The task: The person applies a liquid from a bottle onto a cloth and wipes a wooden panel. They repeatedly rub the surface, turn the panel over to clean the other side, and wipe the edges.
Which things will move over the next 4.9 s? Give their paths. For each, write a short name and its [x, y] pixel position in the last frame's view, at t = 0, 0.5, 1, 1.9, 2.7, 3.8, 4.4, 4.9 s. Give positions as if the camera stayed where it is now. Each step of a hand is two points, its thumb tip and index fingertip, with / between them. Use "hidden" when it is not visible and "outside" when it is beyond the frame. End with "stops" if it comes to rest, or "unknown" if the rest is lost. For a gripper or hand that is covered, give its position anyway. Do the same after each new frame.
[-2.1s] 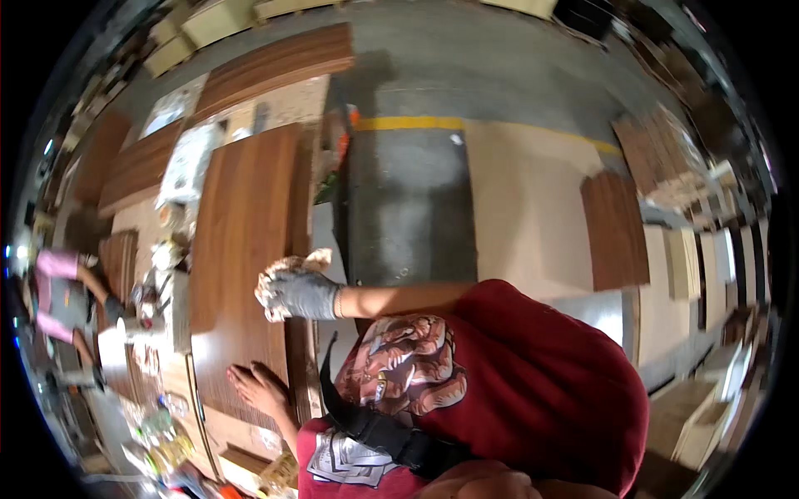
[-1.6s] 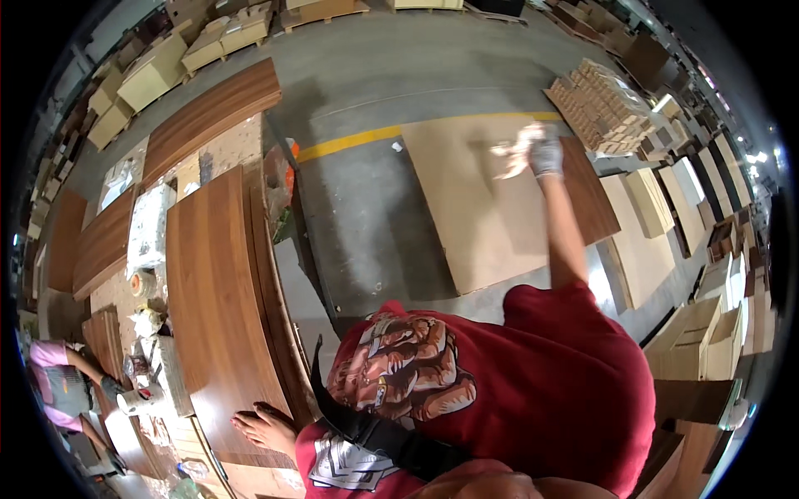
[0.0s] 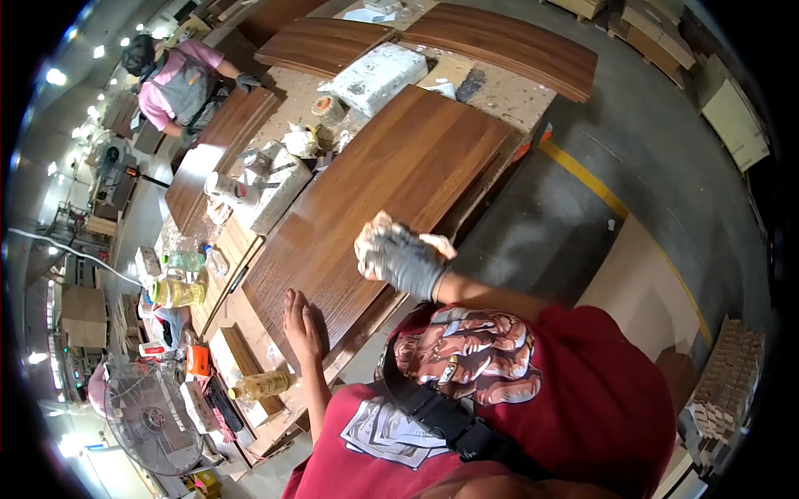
stained white cloth: [381, 241] [486, 137] [365, 321] [501, 231] [278, 389] [436, 98] [275, 413] [321, 318]
small folded sandpaper piece: hidden [293, 365] [293, 365] [293, 365] [293, 365] [293, 365] [320, 377] [306, 383]
left hand: [305, 309]/[299, 293] [307, 305]/[299, 291] [314, 303]/[301, 290] [326, 365]/[318, 350] [307, 392]/[295, 382] [330, 396]/[308, 391] [328, 372]/[309, 376] [315, 389]/[310, 388]
right hand: [437, 257]/[406, 238] [487, 131]/[487, 119] [416, 253]/[416, 254] [537, 175]/[530, 165] [349, 349]/[325, 350] [432, 89]/[433, 72] [332, 351]/[318, 347] [372, 257]/[360, 250]

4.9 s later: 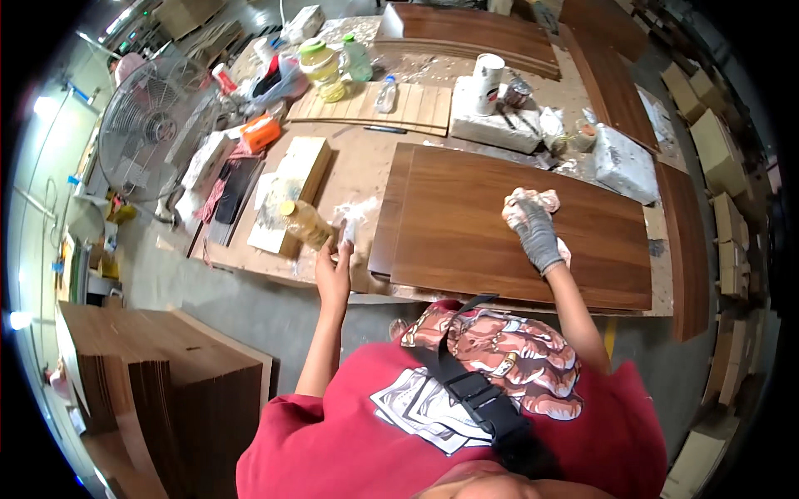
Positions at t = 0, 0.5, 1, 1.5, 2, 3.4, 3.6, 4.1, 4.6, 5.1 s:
stained white cloth: [529, 207] [457, 259] [457, 259] [453, 248] [444, 259] [459, 264] [447, 249] [451, 256] [455, 264] [422, 228]
small folded sandpaper piece: [347, 232] [425, 233] [451, 228] [488, 170] [433, 150] [400, 295] [403, 256] [406, 239] [425, 147] [496, 156]
left hand: [347, 246]/[336, 240] [425, 251]/[398, 213] [454, 256]/[430, 216] [471, 275]/[479, 248] [483, 278]/[484, 249] [495, 278]/[500, 251] [490, 282]/[493, 254] [493, 285]/[495, 261] [493, 281]/[495, 254] [463, 248]/[457, 221]
right hand: [511, 220]/[508, 206] [450, 239]/[439, 227] [459, 238]/[450, 217] [488, 173]/[482, 164] [438, 160]/[430, 145] [413, 302]/[401, 289] [419, 271]/[405, 258] [422, 249]/[406, 235] [428, 156]/[421, 144] [499, 151]/[495, 142]

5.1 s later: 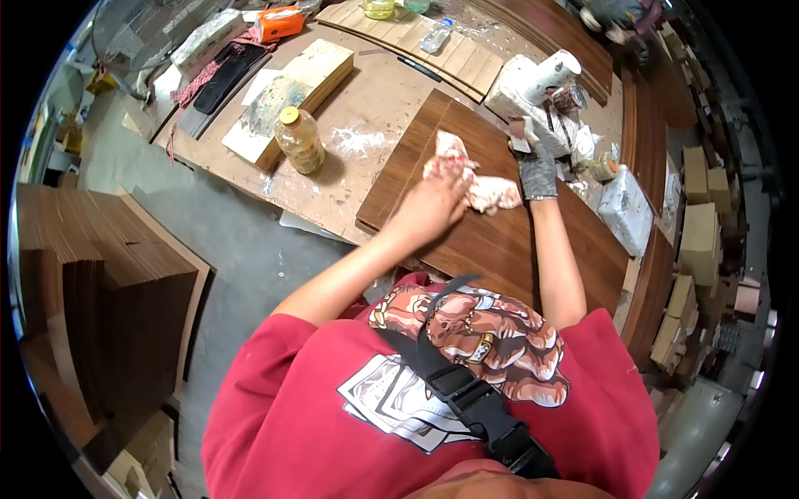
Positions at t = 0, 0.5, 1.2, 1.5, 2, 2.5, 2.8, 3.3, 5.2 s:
stained white cloth: [467, 177] [400, 231] [416, 218] [434, 168] [446, 106] [401, 237] [384, 270] [477, 225] [484, 225]
small folded sandpaper piece: [519, 133] [518, 138] [516, 137] [513, 139] [501, 135] [513, 133] [526, 133] [457, 101] [390, 227]
left hand: [464, 206]/[467, 178] [377, 254]/[392, 225] [395, 235]/[400, 209] [415, 179]/[419, 158] [438, 118]/[437, 105] [376, 246]/[384, 225] [362, 279]/[358, 279] [464, 239]/[478, 222] [470, 244]/[483, 226]
right hand: [528, 131]/[526, 121] [532, 143]/[532, 135] [534, 141]/[531, 133] [531, 144]/[527, 133] [518, 138]/[513, 128] [531, 140]/[527, 131] [535, 139]/[530, 131] [451, 104]/[460, 95] [399, 226]/[411, 207]

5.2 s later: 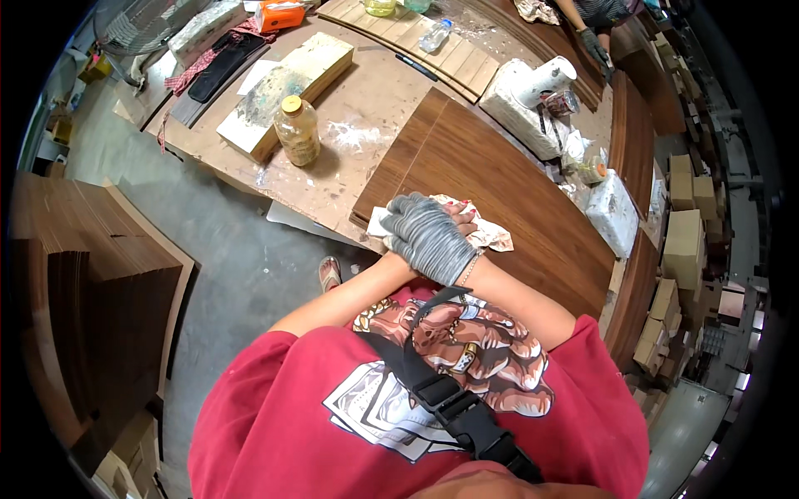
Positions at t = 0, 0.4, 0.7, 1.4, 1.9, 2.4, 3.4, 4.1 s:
stained white cloth: [474, 225] [476, 239] [477, 249] [471, 228] [475, 229] [458, 219] [471, 126] [461, 138]
small folded sandpaper piece: [380, 222] [378, 181] [377, 188] [436, 115] [409, 85] [373, 138] [379, 137] [379, 137]
left hand: [459, 242]/[474, 225] [459, 252]/[466, 232] [463, 247]/[468, 229] [462, 244]/[471, 226] [463, 245]/[474, 226] [460, 238]/[466, 214] [420, 258]/[414, 280] [420, 258]/[417, 278]
right hand: [389, 222]/[401, 203] [385, 201]/[381, 175] [384, 201]/[383, 181] [432, 122]/[438, 117] [403, 91]/[410, 83] [379, 133]/[376, 116] [441, 118]/[450, 101] [427, 151]/[431, 136]

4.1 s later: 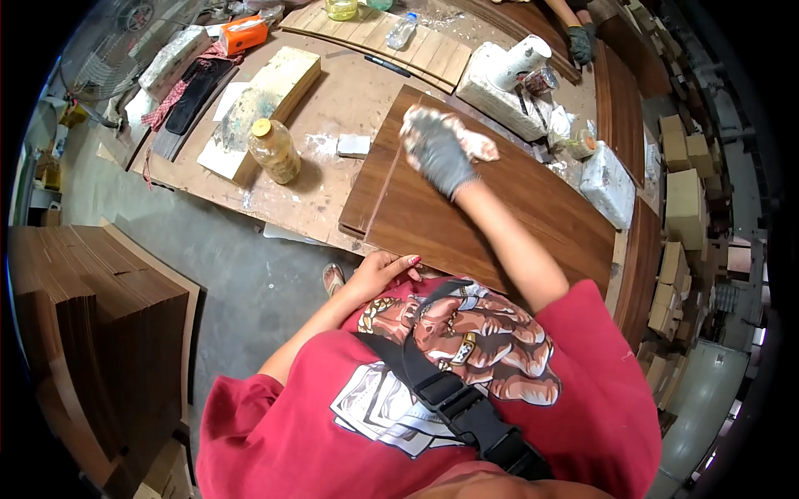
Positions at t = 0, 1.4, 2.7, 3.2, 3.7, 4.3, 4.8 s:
stained white cloth: [439, 132] [467, 165] [490, 191] [433, 209] [439, 201] stops
plastic bottle with yellow cap: [275, 152] [275, 152] [342, 126] [345, 168] [380, 211] [389, 214] [390, 210]
left hand: [414, 258]/[415, 278] [316, 226]/[313, 231] [325, 153]/[319, 119] [332, 206]/[320, 162] [353, 245]/[351, 192] [351, 242]/[348, 193] [351, 236]/[343, 188]
right hand: [408, 151]/[410, 135] [432, 170]/[440, 146] [478, 193]/[478, 173] [408, 220]/[408, 200] [462, 194]/[440, 180] [435, 222]/[449, 190] [436, 223]/[449, 194]

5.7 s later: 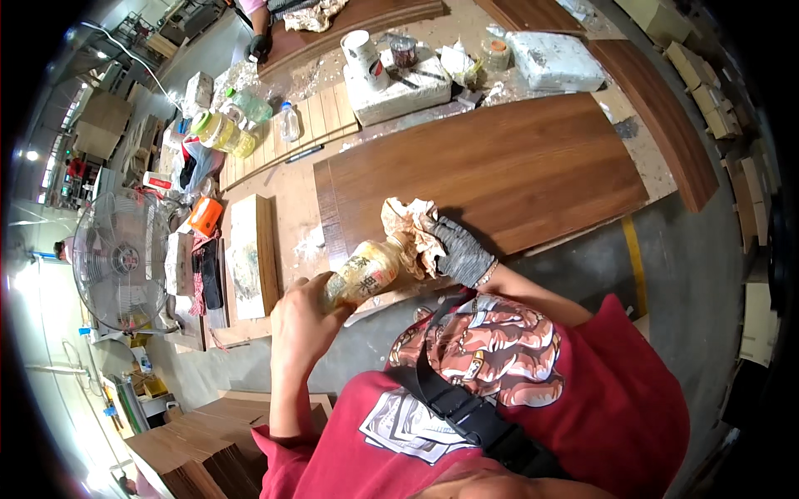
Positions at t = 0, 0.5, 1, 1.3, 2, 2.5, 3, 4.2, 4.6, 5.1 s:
stained white cloth: [412, 230] [391, 181] [393, 223] [374, 175] [382, 141] [407, 173] [394, 173] [415, 203] [390, 237] [391, 247]
plastic bottle with yellow cap: [363, 274] [336, 250] [255, 273] [279, 262] [272, 265] stops
left hand: [351, 306]/[330, 274] [332, 284]/[309, 257] [293, 270]/[263, 269] [307, 261]/[271, 263] [356, 307]/[356, 312] [406, 291]/[412, 288] [405, 288]/[412, 285] [390, 287]/[390, 288] [373, 251]/[378, 254] [346, 267]/[360, 260]
right hand: [424, 237]/[412, 218] [408, 170]/[391, 160] [385, 249]/[372, 236] [375, 206]/[355, 201] [368, 171]/[359, 157] [404, 202]/[388, 190] [391, 207]/[370, 199] [419, 178]/[394, 187] [404, 230]/[387, 209] [425, 198]/[421, 199]

